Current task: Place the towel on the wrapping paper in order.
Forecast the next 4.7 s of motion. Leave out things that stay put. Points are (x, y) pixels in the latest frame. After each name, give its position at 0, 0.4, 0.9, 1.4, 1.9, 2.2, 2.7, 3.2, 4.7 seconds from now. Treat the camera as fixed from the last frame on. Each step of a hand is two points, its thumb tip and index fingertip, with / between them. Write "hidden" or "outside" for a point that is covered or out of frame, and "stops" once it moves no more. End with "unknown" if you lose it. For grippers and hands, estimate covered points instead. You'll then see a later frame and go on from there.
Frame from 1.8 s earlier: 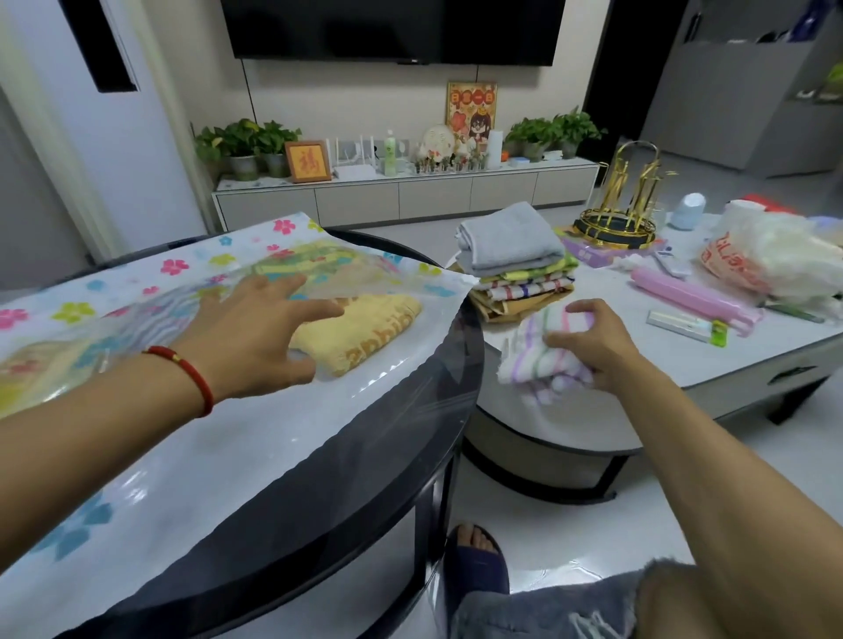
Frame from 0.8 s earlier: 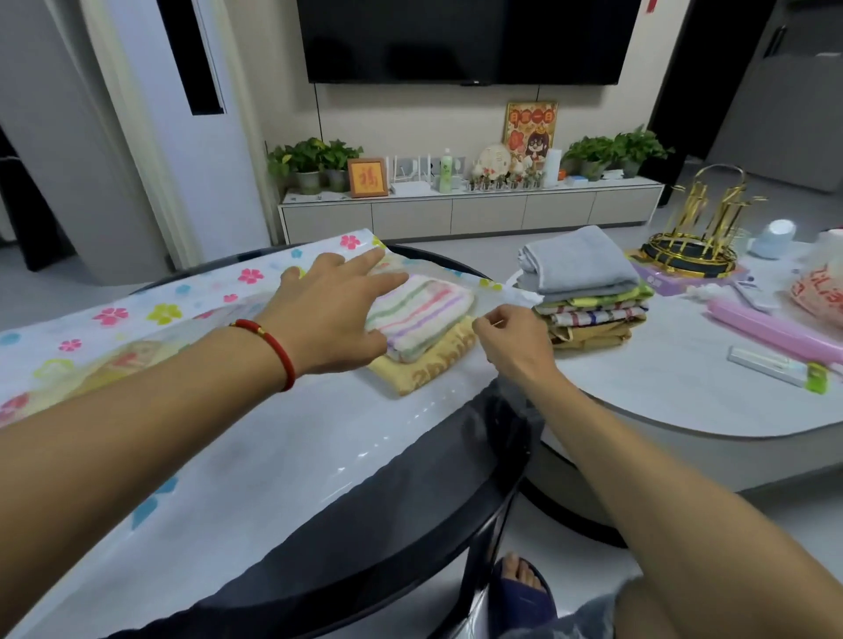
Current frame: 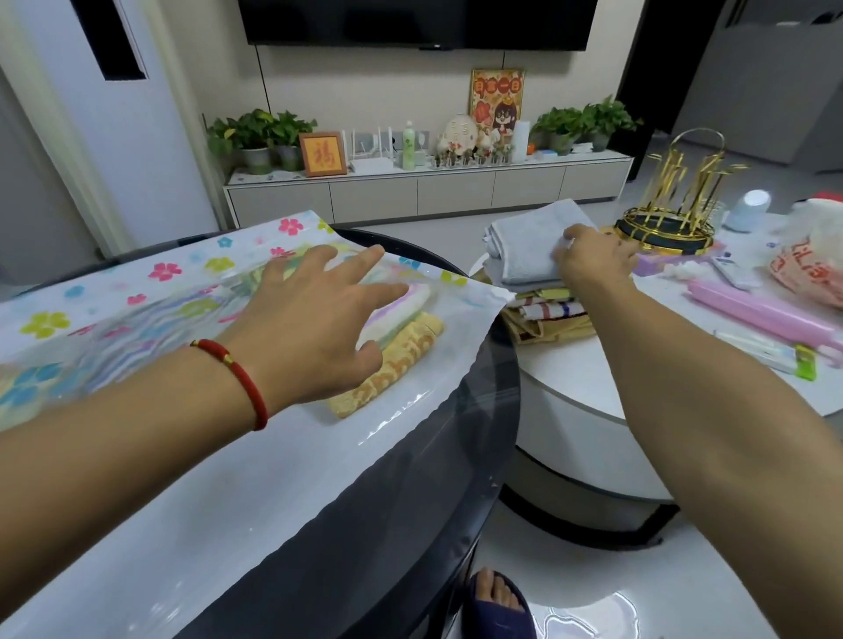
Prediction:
floral plastic storage bag: (217, 343) (207, 339) (52, 422) (19, 476) outside outside outside (27, 460) (79, 401)
gray towel: (537, 242) (537, 240) (604, 304) outside outside outside outside outside outside
green and yellow patterned towel: (547, 294) (547, 294) (547, 294) (547, 294) (547, 294) (547, 294) (547, 294) (547, 294) (578, 303)
left hand: (379, 342)/(407, 276) (347, 357)/(364, 331) (173, 471)/(216, 376) (68, 352)/(88, 279) (63, 402)/(76, 347) (74, 408)/(111, 351) (92, 460)/(146, 367) (126, 472)/(180, 357) (241, 440)/(269, 384)
right hand: (569, 247)/(570, 241) (564, 243)/(562, 217) (636, 243)/(628, 217) (183, 486)/(212, 435) (105, 499)/(210, 432) (165, 524)/(169, 477) (212, 423)/(210, 404) (304, 376)/(306, 332) (614, 279)/(581, 240)

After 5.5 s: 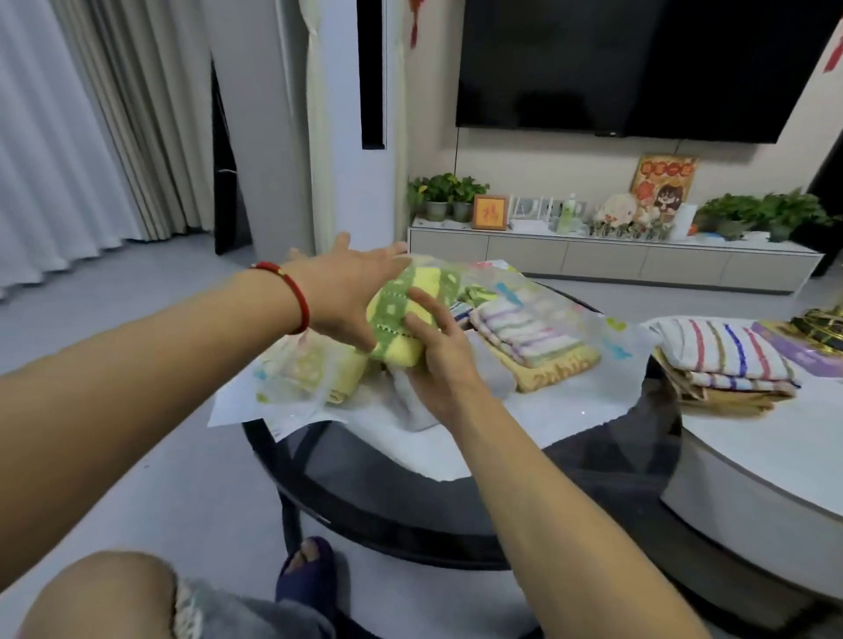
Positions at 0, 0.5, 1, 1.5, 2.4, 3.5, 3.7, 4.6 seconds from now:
floral plastic storage bag: (428, 356) (449, 361) (463, 338) (511, 331) (434, 370) (487, 333) (501, 330) (431, 356)
green and yellow patterned towel: (406, 314) (318, 344) stops
white towel with red, blue and brown stripes: (722, 352) (722, 352) (721, 348) (714, 346) (538, 357) (528, 313) stops
tan towel with dotted brown trim: (722, 393) (722, 393) (722, 393) (722, 393) (722, 393) (704, 359) (700, 361) (767, 393)
left hand: (375, 348)/(411, 262) (426, 374)/(454, 305) (557, 388)/(586, 350) (581, 374)/(606, 332) (513, 314)/(529, 248) (600, 379)/(618, 336) (603, 376)/(621, 336) (497, 391)/(520, 338)
right hand: (396, 325)/(396, 300) (486, 420)/(471, 416) (751, 381)/(749, 375) (754, 358)/(757, 334) (577, 346)/(540, 317) (748, 367)/(757, 360) (756, 365)/(759, 357) (796, 366)/(801, 347)

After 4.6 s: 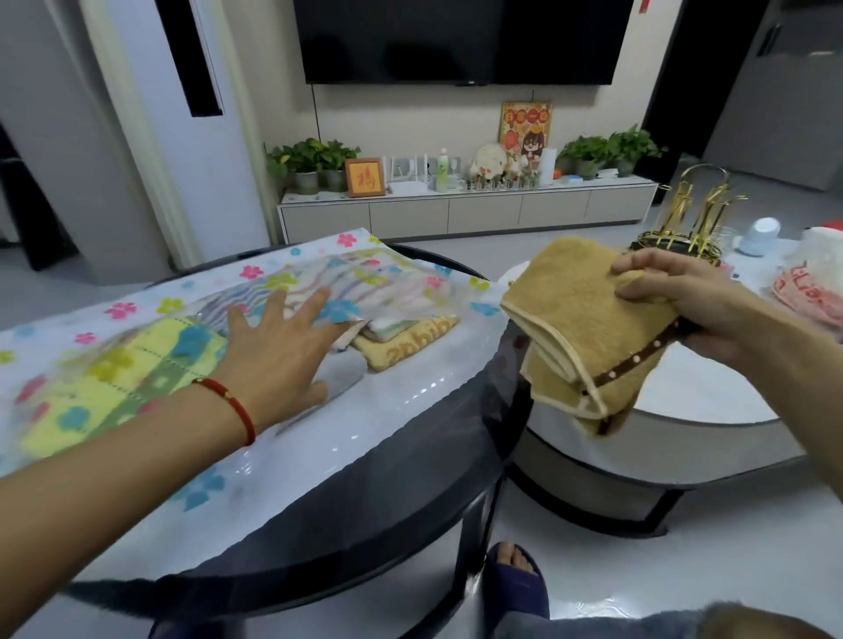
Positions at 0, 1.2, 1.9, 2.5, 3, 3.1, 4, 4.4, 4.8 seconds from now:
floral plastic storage bag: (230, 362) (255, 347) (334, 317) (313, 328) (284, 346) (282, 344) (199, 369) (229, 381) (283, 339)
tan towel with dotted brown trim: (593, 325) (260, 319) stops
yellow towel with orange lettering: hidden (559, 303) (552, 303) (603, 343) (591, 347) (590, 346) (259, 325) (169, 333) (169, 333)
yellow towel with orange lettered band: hidden hidden hidden (542, 326) (542, 326) (542, 326) (542, 326) (542, 326) (586, 336)
left hand: (326, 385)/(347, 317) (400, 345)/(419, 296) (441, 335)/(454, 307) (428, 353)/(454, 314) (374, 369)/(404, 324) (374, 366)/(398, 323) (228, 280)/(250, 194) (304, 336)/(326, 270) (419, 353)/(443, 300)
right hand: (612, 294)/(613, 274) (572, 339)/(560, 347) (577, 313)/(578, 311) (643, 353)/(665, 337) (614, 351)/(620, 332) (613, 346)/(612, 323) (247, 324)/(235, 296) (394, 365)/(379, 367) (589, 355)/(590, 354)

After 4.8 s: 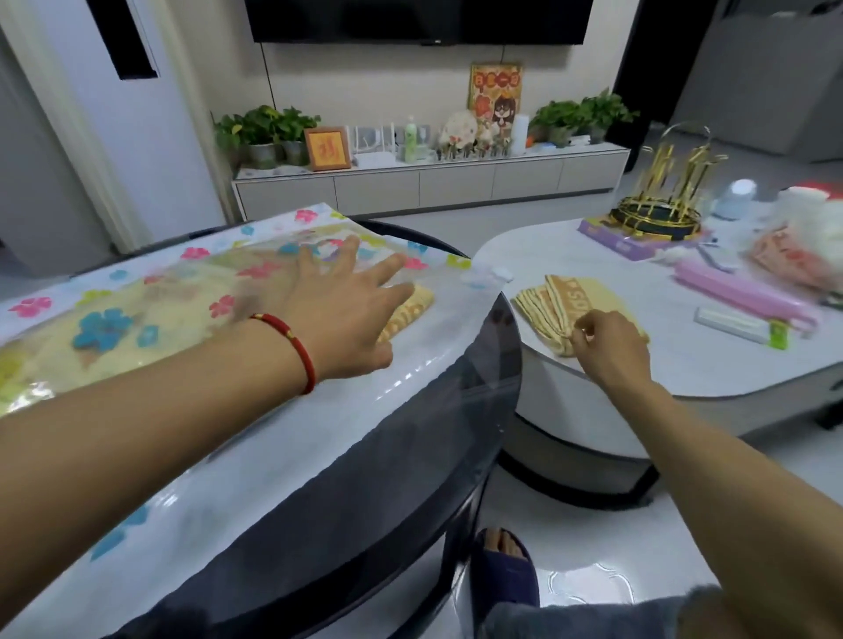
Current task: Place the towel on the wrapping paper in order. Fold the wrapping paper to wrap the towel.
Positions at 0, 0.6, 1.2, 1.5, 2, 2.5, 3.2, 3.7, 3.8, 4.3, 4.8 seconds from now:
floral plastic storage bag: (224, 336) (280, 310) (241, 320) (150, 367) (145, 380) (162, 372) (104, 375) (143, 369) (154, 377) (171, 377) (212, 377)
yellow towel with orange lettered band: (573, 312) (574, 312) (564, 337) (597, 369) (209, 359) (270, 317) (193, 309) stops
left hand: (391, 343)/(416, 279) (409, 328)/(426, 277) (338, 330)/(355, 304) (264, 321)/(297, 278) (248, 232)/(233, 171) (254, 331)/(287, 263) (227, 392)/(243, 288) (262, 437)/(269, 344) (270, 447)/(280, 357) (243, 480)/(230, 483) (542, 389)/(530, 355)
right hand: (578, 332)/(578, 331) (548, 325)/(560, 337) (583, 337)/(596, 312) (612, 349)/(603, 312) (247, 325)/(206, 284) (259, 391)/(255, 328) (338, 368)/(310, 337) (379, 376)/(380, 361) (388, 385)/(384, 367) (498, 319)/(501, 319) (524, 374)/(518, 380)

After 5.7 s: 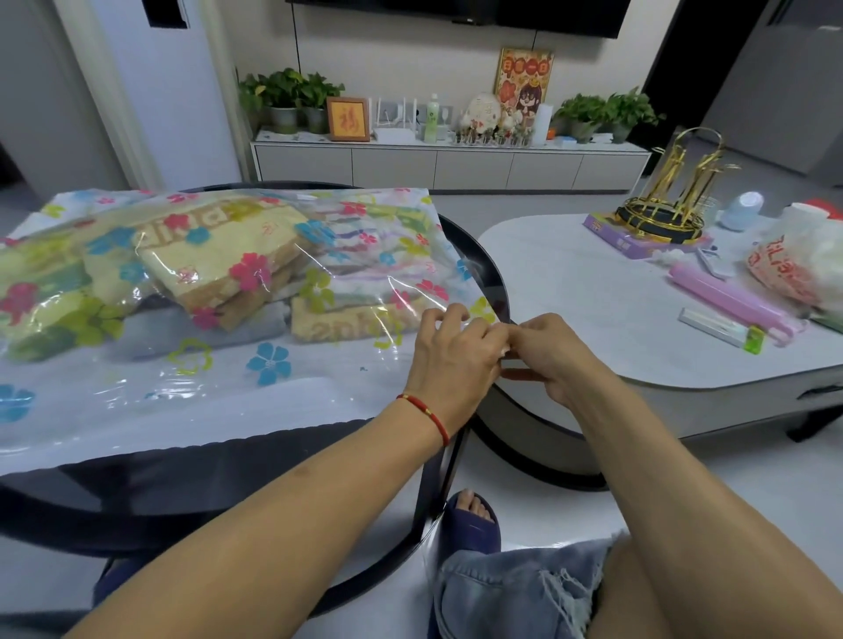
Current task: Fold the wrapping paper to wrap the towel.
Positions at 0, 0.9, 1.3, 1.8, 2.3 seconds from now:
floral plastic storage bag: (237, 310) (219, 301) (216, 297) (187, 292) (202, 297)
left hand: (487, 352)/(489, 339) (390, 366)/(379, 376) (328, 378)/(337, 378) (187, 396)/(175, 402) (20, 438)/(12, 444)
right hand: (498, 339)/(499, 351) (489, 328)/(500, 319) (456, 383)/(414, 362) (307, 406)/(300, 349) (289, 415)/(258, 398)

